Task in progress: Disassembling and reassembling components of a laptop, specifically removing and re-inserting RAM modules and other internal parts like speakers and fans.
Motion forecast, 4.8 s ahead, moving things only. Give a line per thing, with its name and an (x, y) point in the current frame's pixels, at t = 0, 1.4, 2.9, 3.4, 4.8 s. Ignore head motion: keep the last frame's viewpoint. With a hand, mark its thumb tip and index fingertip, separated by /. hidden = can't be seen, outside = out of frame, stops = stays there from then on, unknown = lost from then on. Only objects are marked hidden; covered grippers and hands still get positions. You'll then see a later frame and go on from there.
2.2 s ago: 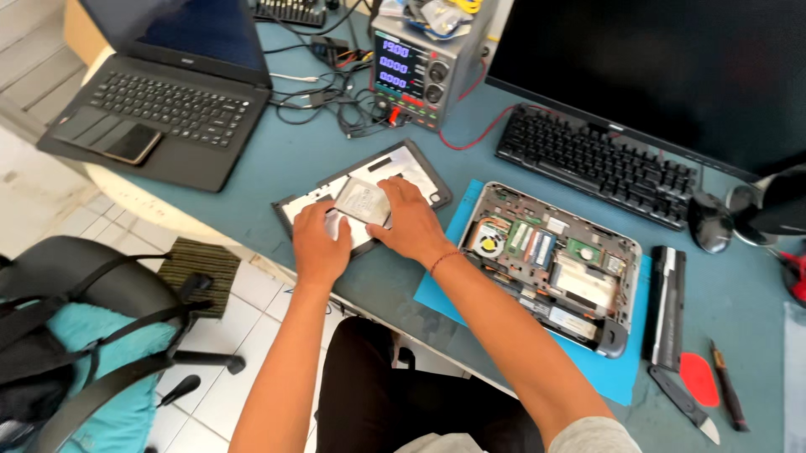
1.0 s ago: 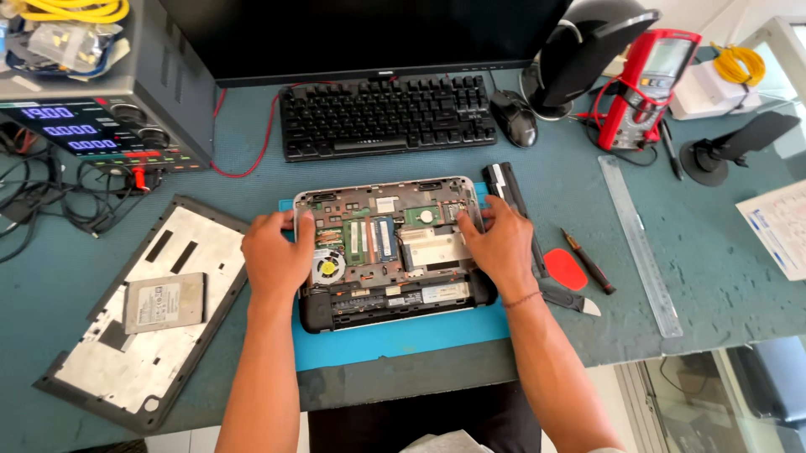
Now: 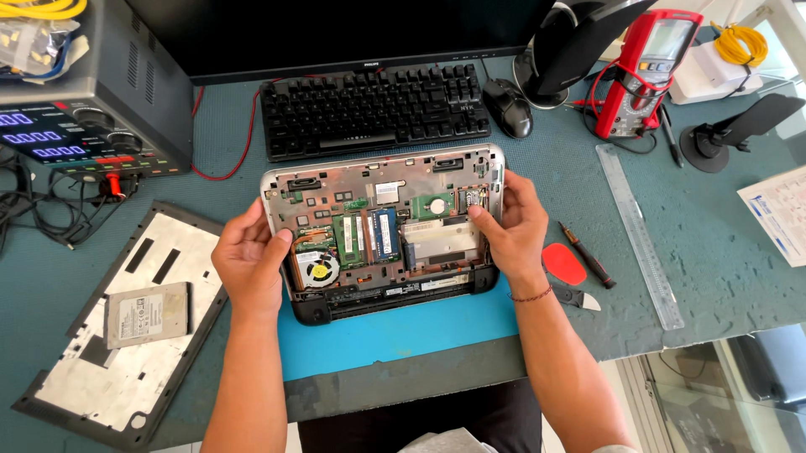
opened laptop with exposed internals: (384, 232) (381, 238) (374, 242) (375, 241) (385, 269)
left hand: (290, 236)/(258, 205) (292, 231)/(257, 205) (291, 228)/(260, 204) (295, 224)/(251, 197) (378, 239)/(374, 231)
right hand: (468, 207)/(497, 171) (401, 235)/(404, 224) (394, 211)/(389, 209) (470, 184)/(494, 162) (408, 237)/(399, 229)

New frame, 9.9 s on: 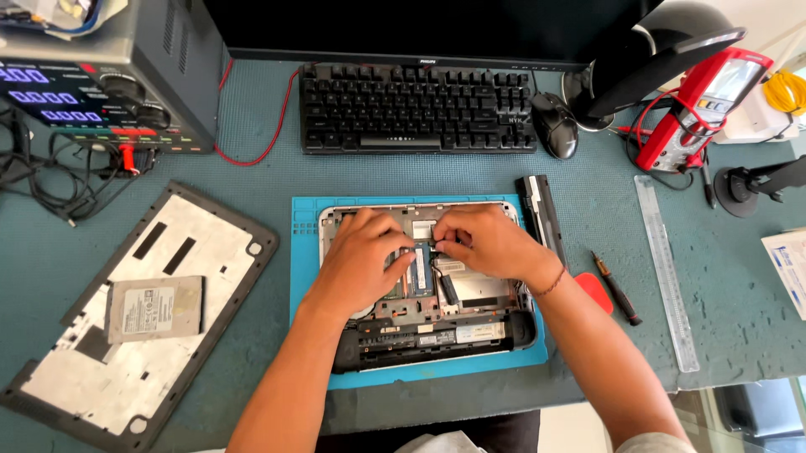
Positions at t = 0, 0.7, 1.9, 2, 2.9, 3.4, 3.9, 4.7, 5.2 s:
left hand: (410, 254)/(407, 251) (426, 275)/(429, 261) (436, 264)/(431, 259) (434, 265)/(431, 261) (435, 253)/(434, 251) (432, 250)/(420, 255) (414, 235)/(417, 230) (370, 218)/(361, 204) (362, 212)/(352, 206)
right hand: (443, 248)/(443, 243) (449, 298)/(456, 283) (461, 274)/(452, 258) (462, 272)/(453, 256) (459, 266)/(452, 258) (461, 251)/(450, 251) (535, 234)/(528, 229) (532, 239)/(533, 225) (527, 239)/(528, 230)

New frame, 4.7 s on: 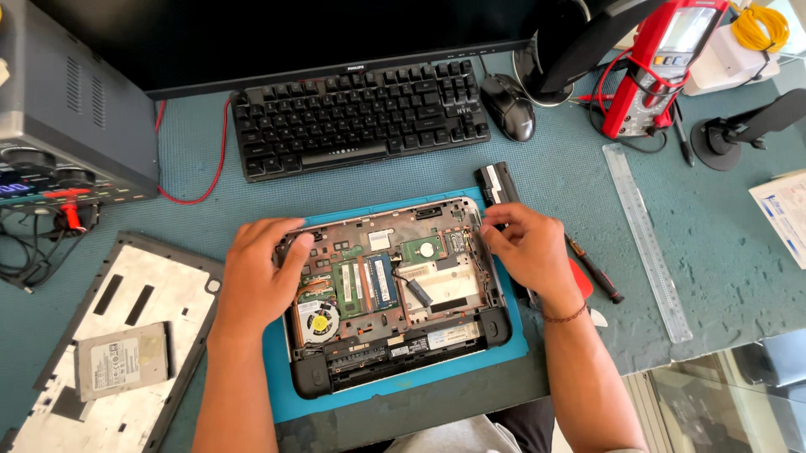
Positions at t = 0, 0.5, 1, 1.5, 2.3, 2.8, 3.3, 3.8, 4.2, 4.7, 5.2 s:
left hand: (311, 238)/(305, 223) (303, 233)/(297, 227) (309, 233)/(296, 233) (316, 236)/(300, 234) (347, 281)/(344, 249) (368, 255)/(365, 220) (370, 260)/(367, 225) (371, 259)/(369, 223) (370, 260)/(369, 218) (368, 262)/(368, 222) (347, 268)/(348, 233)
right hand: (490, 230)/(489, 215) (486, 230)/(485, 220) (483, 229)/(483, 220) (460, 285)/(462, 232) (398, 277)/(384, 270) (388, 314)/(384, 315) (394, 315)/(393, 319) (389, 312)/(386, 319) (388, 313)/(384, 321) (391, 298)/(380, 290) (388, 274)/(387, 275)

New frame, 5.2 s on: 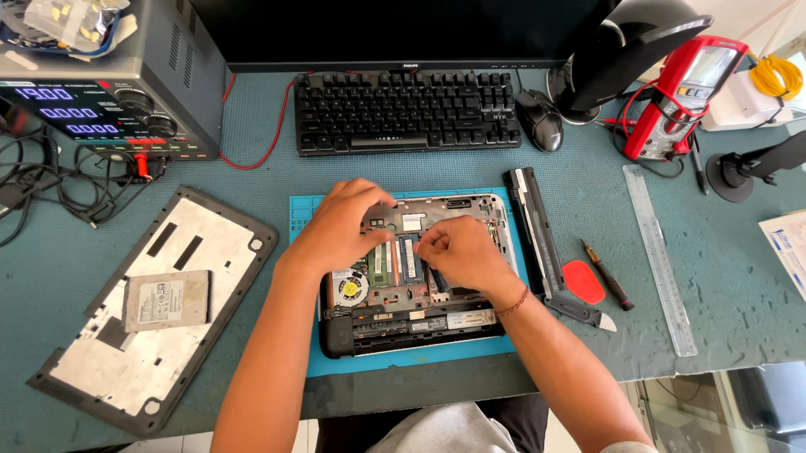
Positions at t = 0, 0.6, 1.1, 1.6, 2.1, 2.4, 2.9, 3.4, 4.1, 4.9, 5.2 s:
left hand: (389, 238)/(392, 208) (401, 262)/(390, 209) (404, 263)/(389, 209) (402, 261)/(390, 209) (401, 261)/(389, 209) (401, 260)/(389, 209) (401, 259)/(388, 210) (415, 236)/(413, 233) stops
right hand: (422, 251)/(421, 253) (424, 252)/(420, 255) (424, 255)/(421, 258) (427, 255)/(421, 261) (424, 254)/(421, 258) (426, 254)/(423, 259) (428, 255)/(422, 261) (431, 266)/(427, 269) (429, 273)/(427, 271) (433, 264)/(428, 269) (433, 264)/(427, 269)

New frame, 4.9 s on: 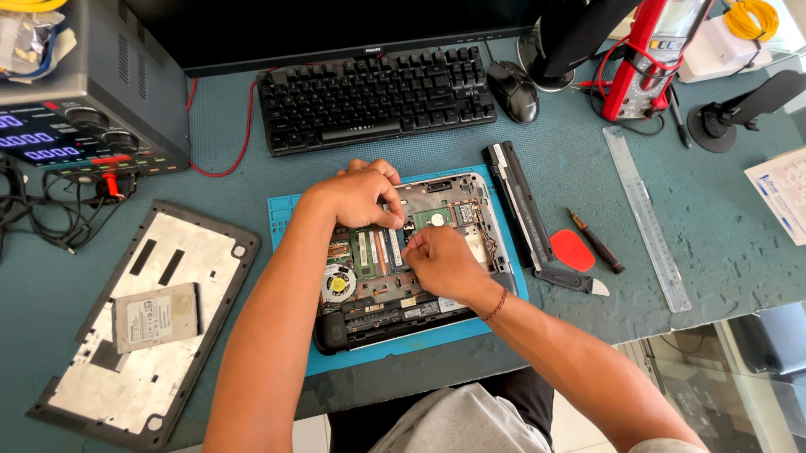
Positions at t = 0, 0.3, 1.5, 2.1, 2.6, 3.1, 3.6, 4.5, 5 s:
blue RAM module: (395, 248) (396, 246) (399, 225) (274, 272) (213, 303) (204, 254) (211, 257) (178, 254) (163, 250)
left hand: (398, 230)/(399, 222) (397, 229)/(397, 220) (378, 211)/(385, 194) (251, 280)/(253, 261) (189, 315)/(184, 302) (184, 308)/(170, 291) (185, 308)/(177, 302) (167, 309)/(134, 281) (175, 295)/(107, 251)
right hand: (414, 252)/(410, 257) (414, 251)/(409, 257) (411, 217)/(403, 215) (280, 252)/(274, 250) (208, 294)/(207, 297) (201, 244)/(200, 246) (220, 247)/(218, 250) (188, 247)/(189, 253) (174, 236)/(178, 239)

